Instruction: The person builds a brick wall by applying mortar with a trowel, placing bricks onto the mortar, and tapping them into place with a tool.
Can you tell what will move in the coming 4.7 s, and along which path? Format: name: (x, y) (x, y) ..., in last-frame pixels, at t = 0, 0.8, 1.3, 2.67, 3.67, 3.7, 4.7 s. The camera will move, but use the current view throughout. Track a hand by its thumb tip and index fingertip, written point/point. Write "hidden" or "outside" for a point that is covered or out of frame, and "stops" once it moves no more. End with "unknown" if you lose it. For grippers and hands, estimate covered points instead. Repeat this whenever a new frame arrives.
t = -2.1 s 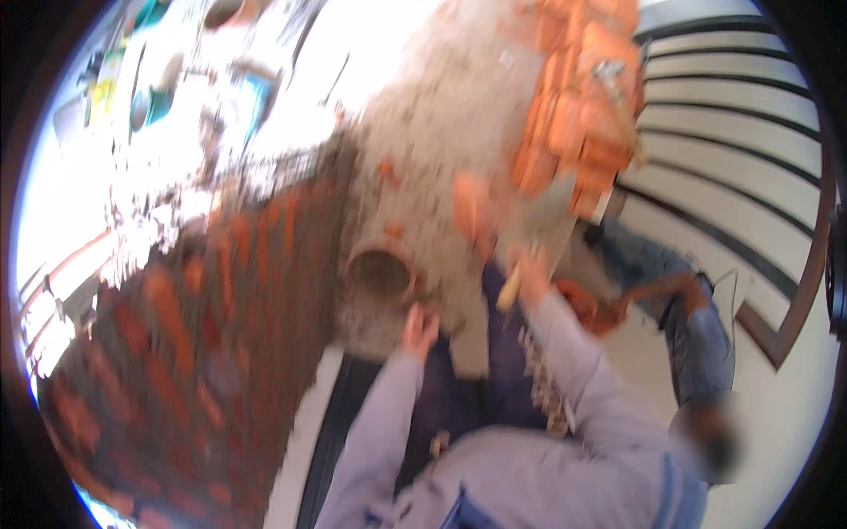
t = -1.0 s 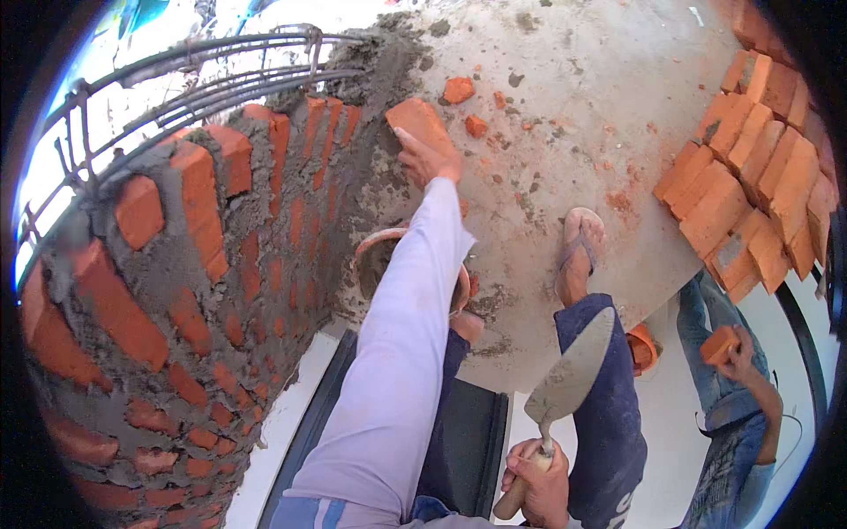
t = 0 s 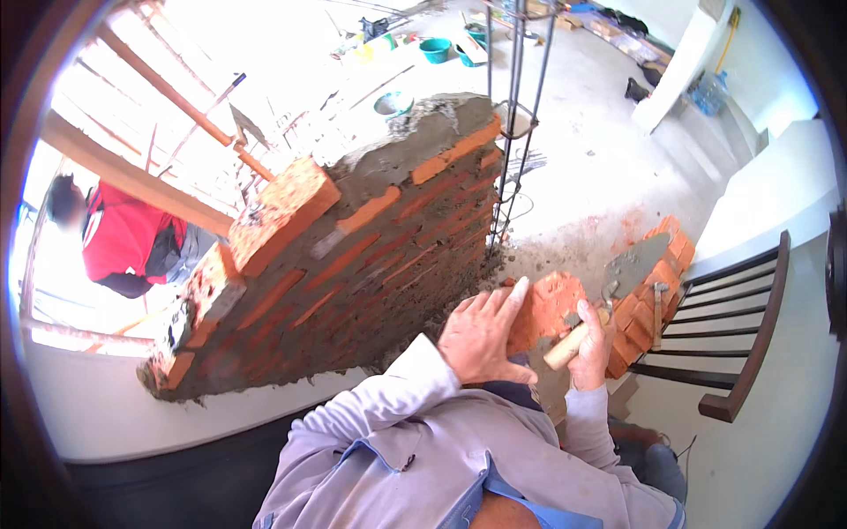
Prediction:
steel trowel with wooden handle: (617, 288) (565, 217) (563, 87) (386, 58) (378, 66) (383, 56) (379, 87)
red clay brick with mortar spots: (543, 311) (391, 116) (393, 122) stops
left hand: (527, 361)/(516, 275) (377, 158)/(357, 103) (371, 172)/(345, 109) (356, 177)/(340, 147) (362, 169)/(344, 124) (361, 169)/(343, 124) (335, 147)/(335, 114)
right hand: (584, 302)/(591, 301) (561, 274)/(564, 279) (580, 183)/(555, 162) (415, 86)/(415, 72) (439, 100)/(436, 74) (435, 98)/(434, 73) (422, 67)/(427, 65)

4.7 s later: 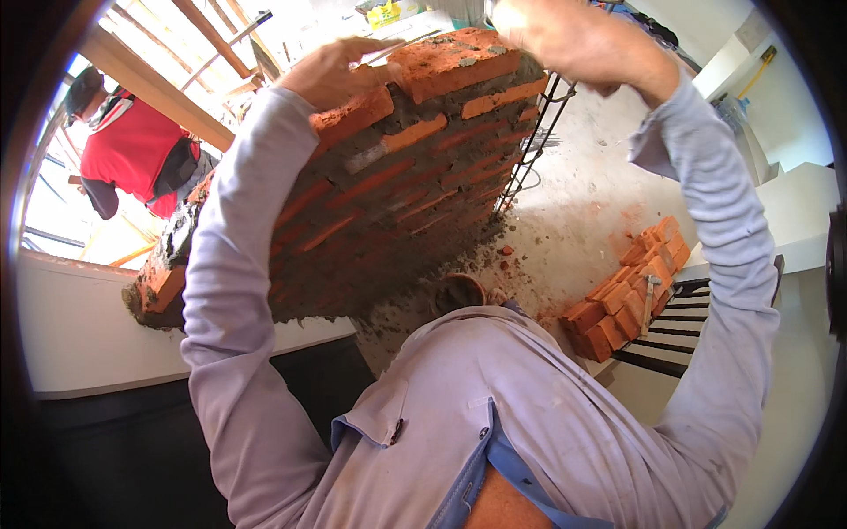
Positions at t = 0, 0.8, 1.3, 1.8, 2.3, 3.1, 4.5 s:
steel trowel with wooden handle: (474, 11) (414, 169) (381, 220) (410, 227) (500, 319) (453, 312) (487, 318)
left hand: (393, 66)/(393, 40) (372, 89)/(412, 62) (368, 100)/(401, 68) (354, 100)/(377, 71) (434, 355)/(425, 337) (430, 423)/(420, 406) (439, 414)/(427, 398)
right hand: (521, 4)/(518, 6) (421, 208)/(403, 220) (382, 268)/(381, 275) (427, 271)/(437, 271) (505, 341)/(508, 338) (451, 329)/(453, 331) (509, 337)/(500, 329)

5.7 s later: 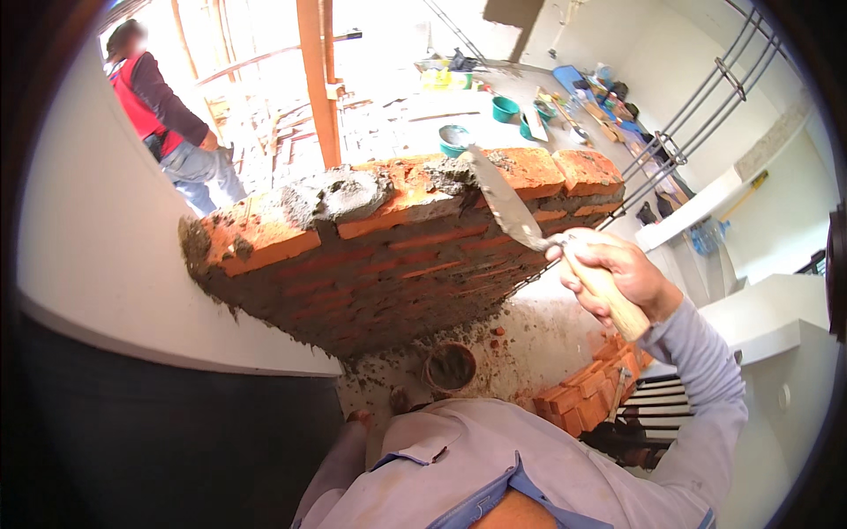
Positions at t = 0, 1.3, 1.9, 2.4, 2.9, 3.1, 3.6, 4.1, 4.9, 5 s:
steel trowel with wooden handle: (527, 227) (569, 165) (508, 235) (475, 274) (475, 386) (466, 375) (447, 375) (452, 379) (462, 379) (478, 381)
left hand: (374, 413)/(370, 410) (385, 398)/(385, 398) (371, 396)/(372, 398) (357, 412)/(354, 407) (399, 457)/(381, 437) (408, 459)/(392, 434) (410, 462)/(401, 445) (411, 463)/(403, 446) (408, 451)/(401, 435) (403, 449)/(396, 431)
right hand: (580, 247)/(557, 258) (611, 202)/(612, 189) (535, 293)/(540, 272) (472, 325)/(481, 310) (468, 409)/(475, 405) (465, 395)/(467, 392) (443, 391)/(444, 393) (446, 391)/(447, 394) (468, 404)/(468, 399) (490, 408)/(488, 402)

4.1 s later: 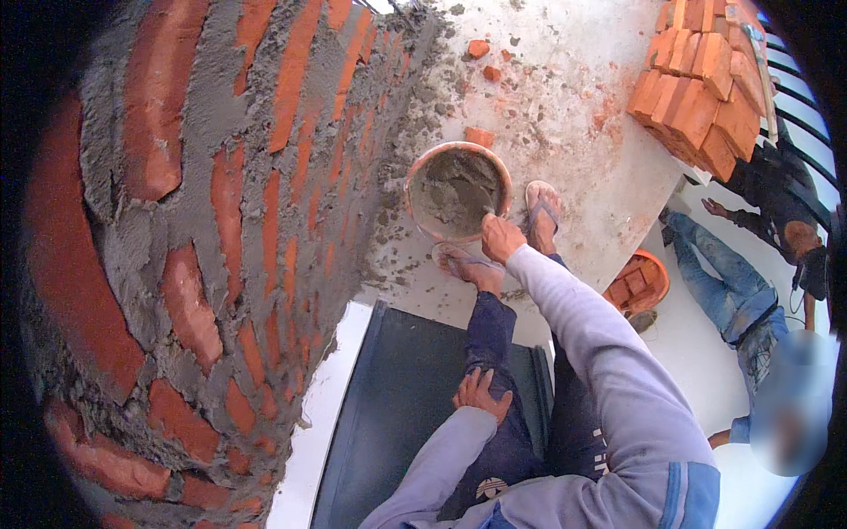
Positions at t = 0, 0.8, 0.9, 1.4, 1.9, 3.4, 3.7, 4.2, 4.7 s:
steel trowel with wooden handle: (479, 201) (485, 229) (506, 270) hidden hidden hidden hidden (516, 398) (501, 210)
left hand: (509, 396)/(489, 371) (496, 386)/(476, 361) (490, 383)/(467, 357) (420, 353)/(408, 336) (431, 340)/(422, 324) (393, 331)/(381, 307) (396, 357)/(384, 331) (385, 403)/(375, 368) (504, 422)/(470, 380)
right hand: (486, 233)/(491, 230) (529, 270)/(523, 255) (564, 316)/(556, 295) unknown

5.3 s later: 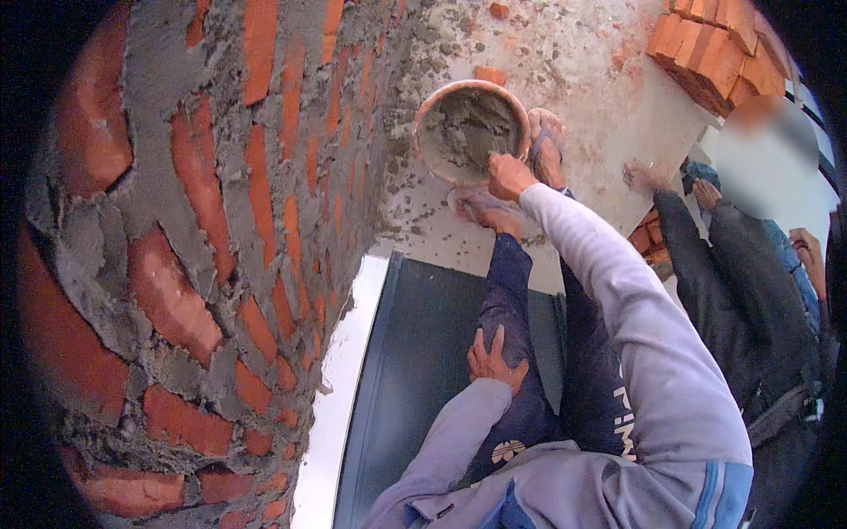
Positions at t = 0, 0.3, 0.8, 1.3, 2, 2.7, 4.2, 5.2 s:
steel trowel with wooden handle: (484, 145) (473, 151) (562, 436) hidden hidden hidden hidden (557, 294)
left hand: (524, 362)/(500, 326) (519, 358)/(495, 321) (494, 341)/(470, 307) (434, 279)/(418, 257) (430, 279)/(424, 262) (404, 368)/(400, 361) (426, 287)/(423, 271) (418, 350)/(415, 333)
right hand: (493, 172)/(496, 169) (498, 177)/(500, 169) (569, 485)/(574, 460) unknown

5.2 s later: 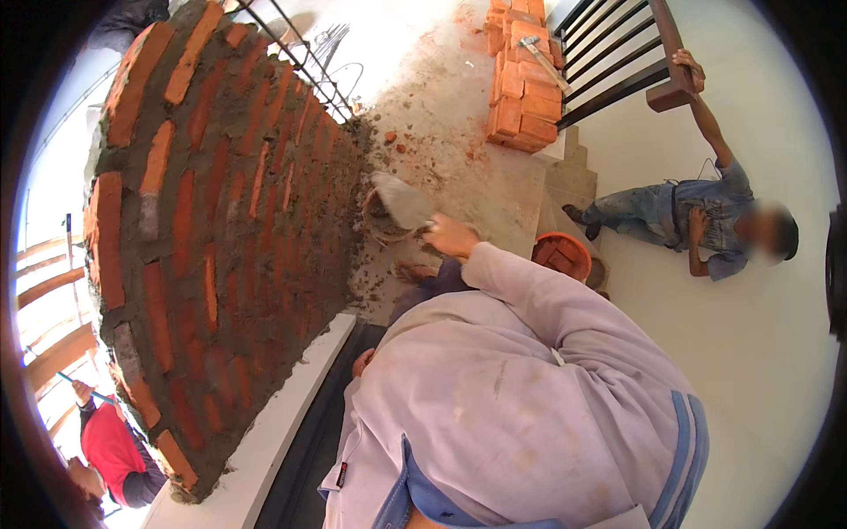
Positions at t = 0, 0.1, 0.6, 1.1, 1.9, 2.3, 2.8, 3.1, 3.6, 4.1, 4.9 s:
steel trowel with wooden handle: (410, 209) (469, 209) (547, 238) (519, 225) (485, 101) (541, 206) (528, 181) (475, 198) (444, 211) (485, 153) (481, 142)
hammer with wooden handle: (544, 62) (544, 62) (544, 62) (544, 62) (544, 62) (544, 62) (544, 62) (544, 62) (544, 62) (541, 62) (546, 108)
left hand: (375, 354)/(373, 346) (385, 349)/(382, 341) (432, 312)/(425, 305) (414, 322)/(407, 316) (376, 300)/(364, 281) (402, 333)/(391, 324) (469, 276)/(460, 279) (494, 216)/(498, 225) (478, 213)/(470, 215) (503, 142)/(489, 151) (504, 135)/(497, 141)
right hand: (425, 234)/(432, 231) (474, 231)/(478, 227) (553, 255)/(555, 251) (515, 234)/(517, 241) (482, 148)/(487, 143) (538, 243)/(540, 239) (534, 211)/(536, 211) (499, 241)/(498, 239) (539, 187)/(540, 187) (551, 86)/(557, 81) (553, 138)/(557, 139)

